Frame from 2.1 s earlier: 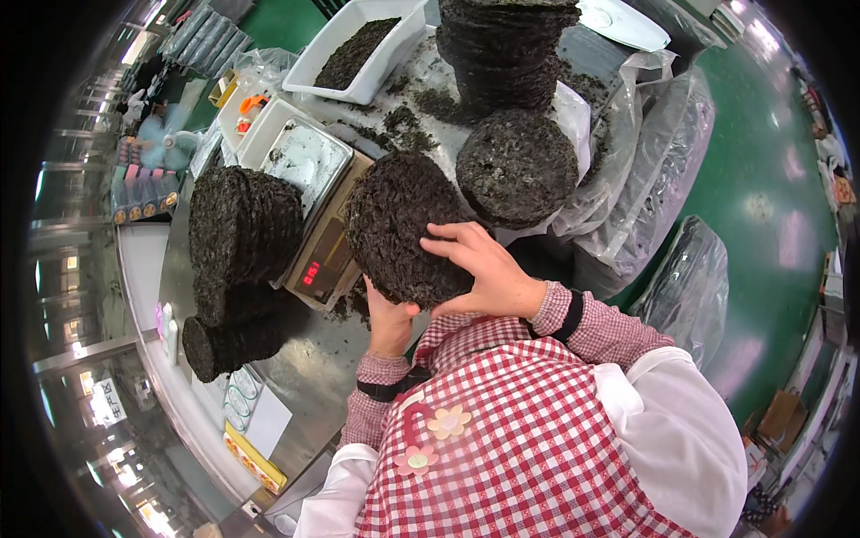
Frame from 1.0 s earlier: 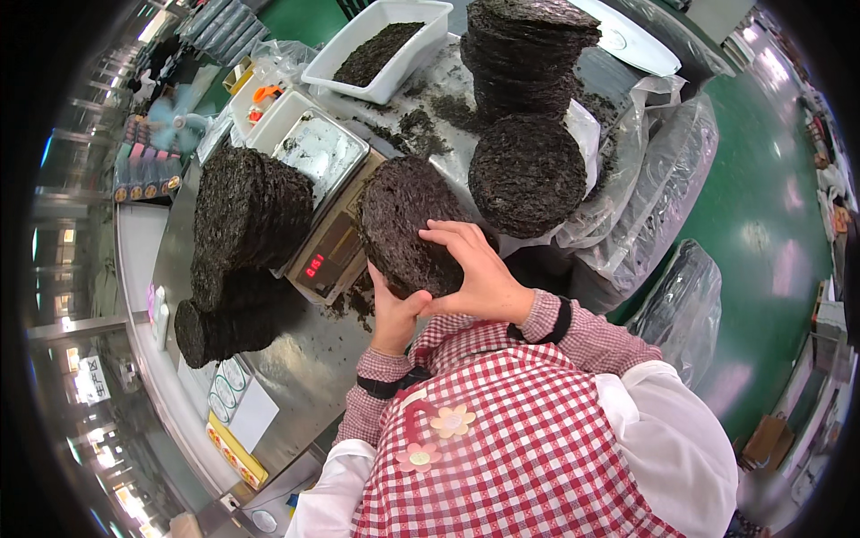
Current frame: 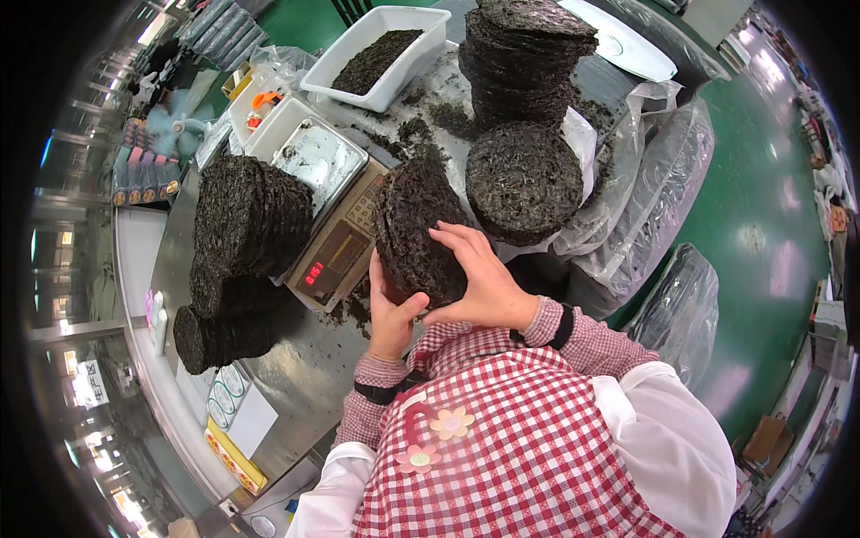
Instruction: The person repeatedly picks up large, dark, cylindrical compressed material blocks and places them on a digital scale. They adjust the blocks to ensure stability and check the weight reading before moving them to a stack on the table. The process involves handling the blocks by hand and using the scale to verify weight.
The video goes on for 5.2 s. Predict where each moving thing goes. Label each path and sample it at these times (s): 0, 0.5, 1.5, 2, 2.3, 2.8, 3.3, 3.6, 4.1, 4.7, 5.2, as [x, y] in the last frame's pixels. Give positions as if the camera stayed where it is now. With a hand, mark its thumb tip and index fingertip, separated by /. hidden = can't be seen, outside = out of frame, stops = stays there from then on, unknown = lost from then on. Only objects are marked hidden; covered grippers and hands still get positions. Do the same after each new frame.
small bunch of seaweed discs: [421, 233] [390, 239] [389, 233] [412, 227] [416, 229] [399, 231] [420, 227] [416, 231] [406, 236] [393, 239] [483, 128]
round dried seaweed disc: [427, 230] [519, 182] hidden hidden hidden hidden hidden hidden hidden hidden hidden
round dried seaweed disc: hidden hidden [518, 179] [534, 171] [534, 171] hidden hidden hidden hidden hidden hidden
round dried seaweed disc: hidden hidden hidden hidden [419, 226] [534, 172] [529, 170] [529, 170] [529, 170] [555, 153] hidden
left hand: [426, 294]/[389, 239] [365, 288]/[367, 258] [366, 276]/[369, 252] [391, 277]/[388, 240] [350, 277]/[381, 243] [352, 271]/[369, 242] [414, 280]/[405, 242] [419, 283]/[398, 249] [370, 278]/[386, 257] [359, 276]/[379, 256] [496, 220]/[473, 172]
right hand: [436, 314]/[436, 230] [558, 207]/[546, 188] [551, 206]/[533, 188] [445, 296]/[451, 223] [433, 310]/[423, 246] [572, 195]/[553, 180] [423, 317]/[426, 237] [438, 291]/[424, 245] [518, 197]/[546, 160] [565, 214]/[577, 182] [612, 177]/[601, 177]

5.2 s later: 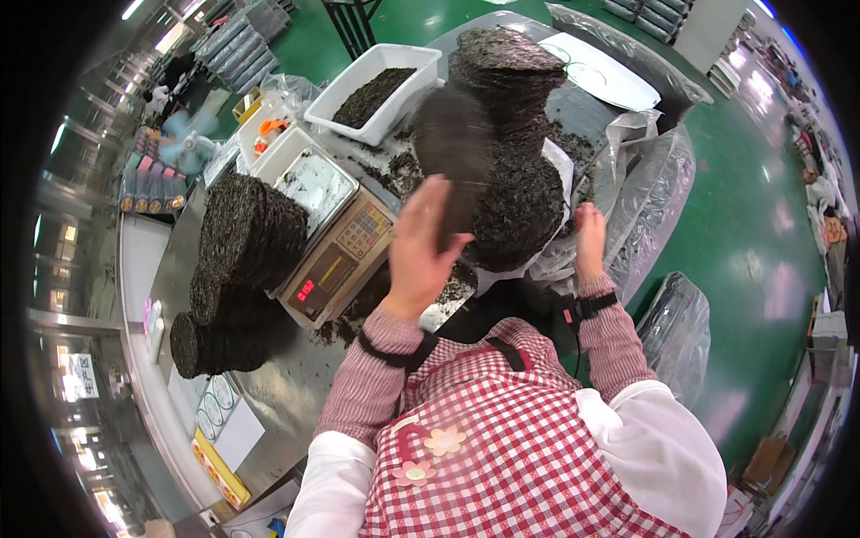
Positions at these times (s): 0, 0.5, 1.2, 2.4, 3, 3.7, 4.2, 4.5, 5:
tall stack of dried seaweed discs: [251, 231] [251, 231] [251, 231] [251, 231] [251, 231] [240, 229] [217, 226] stops
short stack of dried seaweed discs: [516, 213] [508, 218] [493, 169] [483, 199] [385, 210] [148, 244] hidden hidden hidden
left hand: [463, 241]/[442, 197] [441, 225]/[435, 199] [409, 217]/[415, 194] [474, 263]/[444, 224] [441, 254]/[370, 203] [183, 264]/[216, 249] [172, 268]/[194, 237] [168, 278]/[192, 254] [131, 297]/[149, 261]
right hand: [585, 205]/[575, 205] [553, 220]/[509, 222] [552, 198]/[531, 186] [493, 252]/[531, 205] [460, 269]/[495, 177] [170, 244]/[164, 205] [135, 228]/[148, 207] [156, 122]/[171, 130] [171, 148]/[205, 132]

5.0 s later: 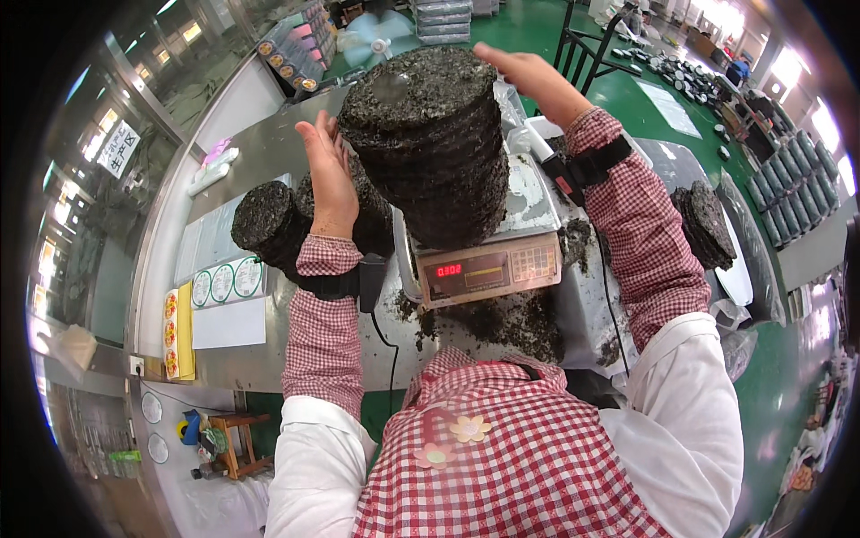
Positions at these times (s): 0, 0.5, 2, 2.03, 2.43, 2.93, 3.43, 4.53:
round dried seaweed disc: hidden hidden [440, 86] [430, 102] [429, 115] [429, 115] [429, 115] hidden
round dried seaweed disc: hidden hidden hidden hidden [613, 314] [616, 320] [608, 116] [429, 107]
left hand: [297, 129]/[329, 115] [309, 136]/[329, 116] [297, 144]/[321, 121] [298, 146]/[322, 123] [263, 238]/[288, 217] [299, 226]/[327, 216] [277, 190]/[310, 158] [306, 186]/[335, 177]
right hand: [481, 53]/[493, 69] [453, 53]/[468, 40] [485, 134]/[454, 102] [480, 140]/[448, 109] [623, 297]/[643, 288] [631, 337]/[655, 339] [656, 189]/[663, 161] [584, 134]/[581, 123]

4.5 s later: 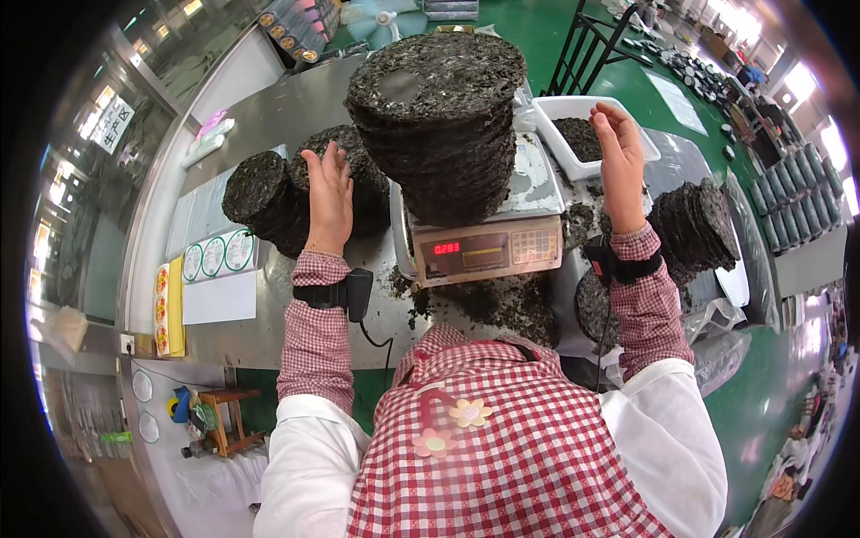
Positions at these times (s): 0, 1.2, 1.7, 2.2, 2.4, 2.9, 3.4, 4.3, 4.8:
round dried seaweed disc: [435, 75] [435, 75] [435, 75] [435, 75] [435, 75] [435, 75] [435, 75] [374, 35] [432, 63]
clump of seaweed crumbs: [500, 307] [500, 307] [481, 305] [476, 304] [473, 305] [472, 305] [543, 222] [449, 44] hidden
left hand: [302, 155]/[333, 147] [419, 319]/[392, 282] [436, 338]/[408, 295] [456, 300]/[430, 285] [463, 287]/[446, 282] [470, 339]/[466, 321] [423, 136]/[421, 70] [348, 92]/[341, 69] [399, 115]/[380, 73]
right hand: [600, 117]/[597, 107] [512, 336]/[549, 313] [485, 325]/[503, 307] [493, 298]/[534, 283] [474, 294]/[510, 274] [485, 301]/[485, 294] [543, 218]/[532, 215] [445, 33]/[439, 43] [522, 46]/[517, 38]

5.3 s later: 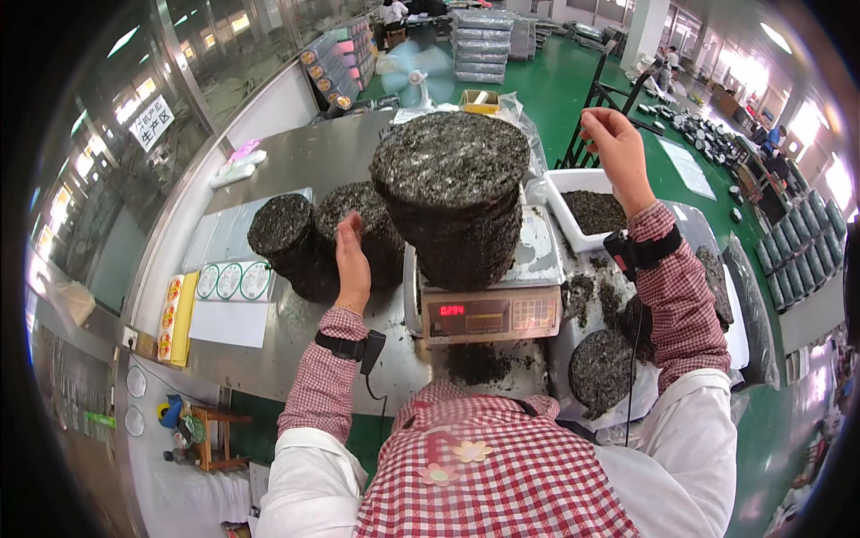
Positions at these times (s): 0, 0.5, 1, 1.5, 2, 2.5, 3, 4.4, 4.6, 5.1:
tall stack of dried seaweed discs: [454, 199] [454, 199] [457, 202] [416, 210] [301, 318] [328, 344] [315, 335] [282, 290] stops
left hand: [347, 229]/[360, 215] [390, 240]/[413, 258] [397, 249]/[411, 247] [378, 262]/[410, 268] [278, 333]/[293, 324] [287, 344]/[303, 345] [279, 341]/[293, 343] [276, 330]/[295, 329] [280, 324]/[286, 320] [419, 358]/[427, 368]
right hand: [585, 116]/[583, 117] [466, 109]/[470, 96] [451, 160]/[450, 132] [431, 186]/[429, 154] [381, 324]/[385, 291] [397, 366]/[398, 352] [388, 361]/[385, 351] [362, 345]/[371, 318] [434, 367]/[449, 344] [615, 392]/[625, 398]

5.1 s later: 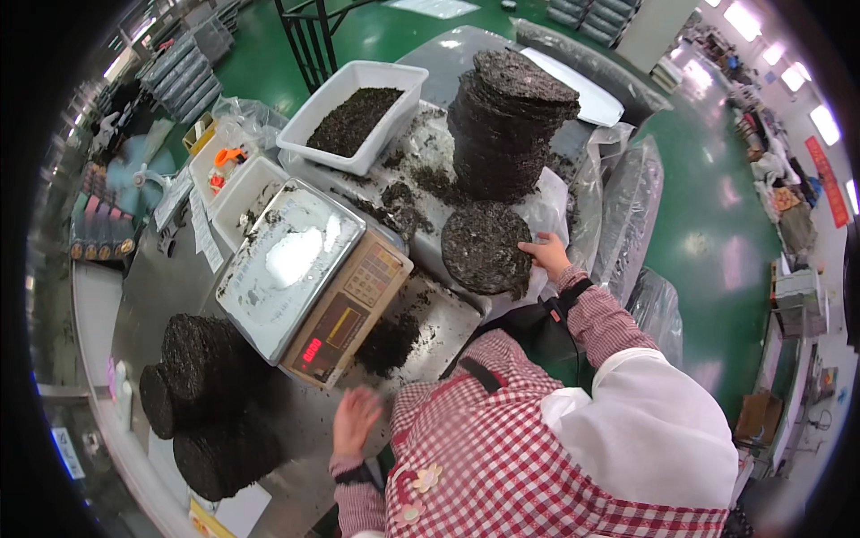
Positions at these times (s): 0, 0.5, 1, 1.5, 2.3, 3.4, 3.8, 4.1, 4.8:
round dried seaweed disc: [486, 247] [475, 238] [418, 265] [502, 247] [518, 241] [518, 241] [518, 241] hidden hidden
small bunch of seaweed discs: [524, 83] [524, 83] [518, 83] [511, 84] [416, 219] [422, 283] [424, 279] [376, 289] [424, 293]
round dried seaweed disc: hidden hidden hidden hidden hidden [438, 275] [446, 265] [518, 231] [516, 239]
left hand: [347, 392]/[362, 389] [436, 273]/[457, 259] [405, 285]/[401, 278] [519, 313]/[516, 262] [384, 263]/[395, 241] [418, 333]/[403, 292] [439, 322]/[413, 290] [354, 326]/[358, 302] [444, 342]/[409, 298]
right hand: [525, 244]/[539, 238] [482, 300]/[482, 269] [559, 238]/[578, 223] [565, 89]/[557, 98] [427, 280]/[437, 230] [443, 354]/[441, 285] [466, 329]/[457, 279] [545, 262]/[538, 246] [454, 354]/[438, 290]

